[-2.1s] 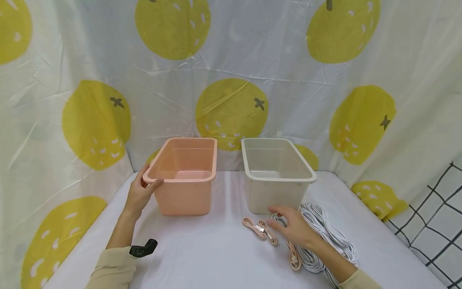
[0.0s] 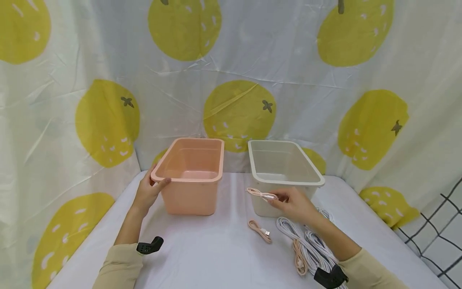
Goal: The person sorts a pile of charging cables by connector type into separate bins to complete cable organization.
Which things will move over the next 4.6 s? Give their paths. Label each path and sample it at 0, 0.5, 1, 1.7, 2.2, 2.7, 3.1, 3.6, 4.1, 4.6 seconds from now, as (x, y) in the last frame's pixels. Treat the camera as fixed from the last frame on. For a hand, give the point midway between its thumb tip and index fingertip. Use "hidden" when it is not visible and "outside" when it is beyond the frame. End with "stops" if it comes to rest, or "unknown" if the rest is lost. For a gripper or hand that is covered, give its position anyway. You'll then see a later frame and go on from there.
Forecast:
small coiled pink cable: (263, 194) (248, 170) (223, 162) (198, 169) hidden hidden hidden hidden hidden hidden
right hand: (272, 200) (257, 175) (231, 167) (208, 158) (208, 160) (217, 162) (225, 169) (235, 171) (239, 177) (250, 195)

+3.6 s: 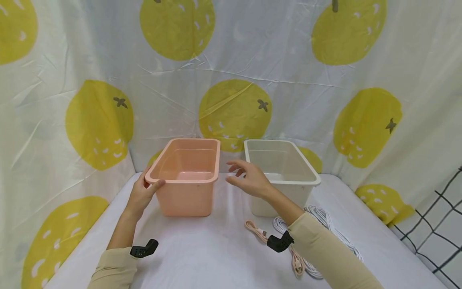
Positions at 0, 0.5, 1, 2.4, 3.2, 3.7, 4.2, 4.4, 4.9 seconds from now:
small coiled pink cable: (256, 231) (256, 231) (256, 231) (256, 231) (255, 232) (257, 229) (258, 218) (259, 215) (257, 205)
right hand: (230, 171) (234, 177) (245, 195) (260, 222) (261, 235) (264, 232) (264, 222) (264, 219) (261, 209)

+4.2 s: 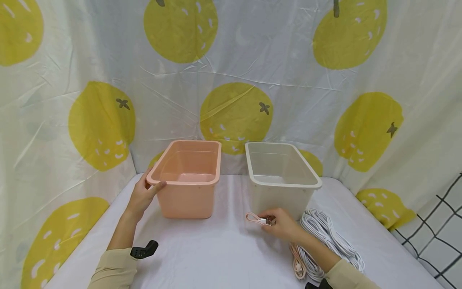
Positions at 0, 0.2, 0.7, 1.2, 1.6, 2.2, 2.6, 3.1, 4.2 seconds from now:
small coiled pink cable: (259, 220) (260, 217) (258, 207) (249, 199) (242, 188) (224, 172) (216, 166) (205, 162) hidden
right hand: (264, 224) (265, 221) (262, 211) (252, 202) (245, 191) (229, 175) (221, 169) (209, 165) (208, 166)

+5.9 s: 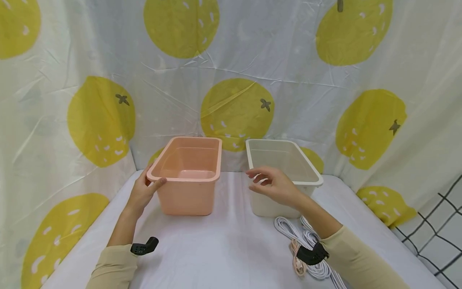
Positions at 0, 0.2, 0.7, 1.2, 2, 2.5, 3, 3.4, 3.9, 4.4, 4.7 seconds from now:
small coiled pink cable: (297, 258) (297, 258) (297, 258) (297, 258) (297, 255) (290, 248) (288, 234) (295, 202) (284, 182) (264, 173) (247, 169)
right hand: (253, 182) (258, 188) (271, 200) (285, 224) (294, 257) (295, 254) (290, 235) (294, 205) (281, 183) (263, 173) (247, 170)

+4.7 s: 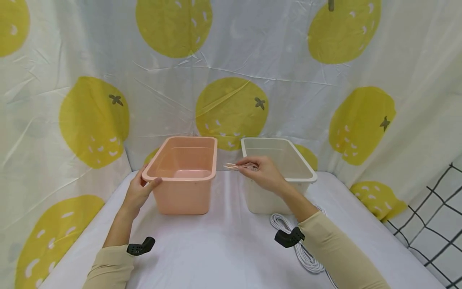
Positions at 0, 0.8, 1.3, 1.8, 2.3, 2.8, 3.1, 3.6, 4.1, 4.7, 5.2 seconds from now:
small coiled pink cable: (241, 167) (200, 160) hidden hidden hidden hidden hidden hidden hidden hidden hidden
left hand: (157, 170) (158, 170) (158, 170) (153, 169) (162, 155) (197, 150) (219, 152) (246, 164) (255, 167) (260, 170) (265, 172)
right hand: (242, 168) (201, 162) (203, 161) (207, 160) (222, 156) (245, 153) (258, 155) (270, 167) (292, 185) (319, 205) (331, 227)

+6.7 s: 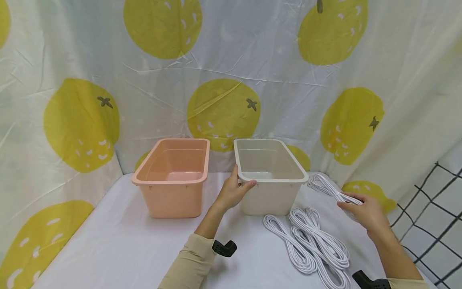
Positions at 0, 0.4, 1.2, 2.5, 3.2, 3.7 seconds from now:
long bundled white cable: (336, 193) (337, 174) (290, 151) hidden hidden hidden
right hand: (345, 200) (347, 180) (301, 157) (287, 155) (310, 173) (314, 191)

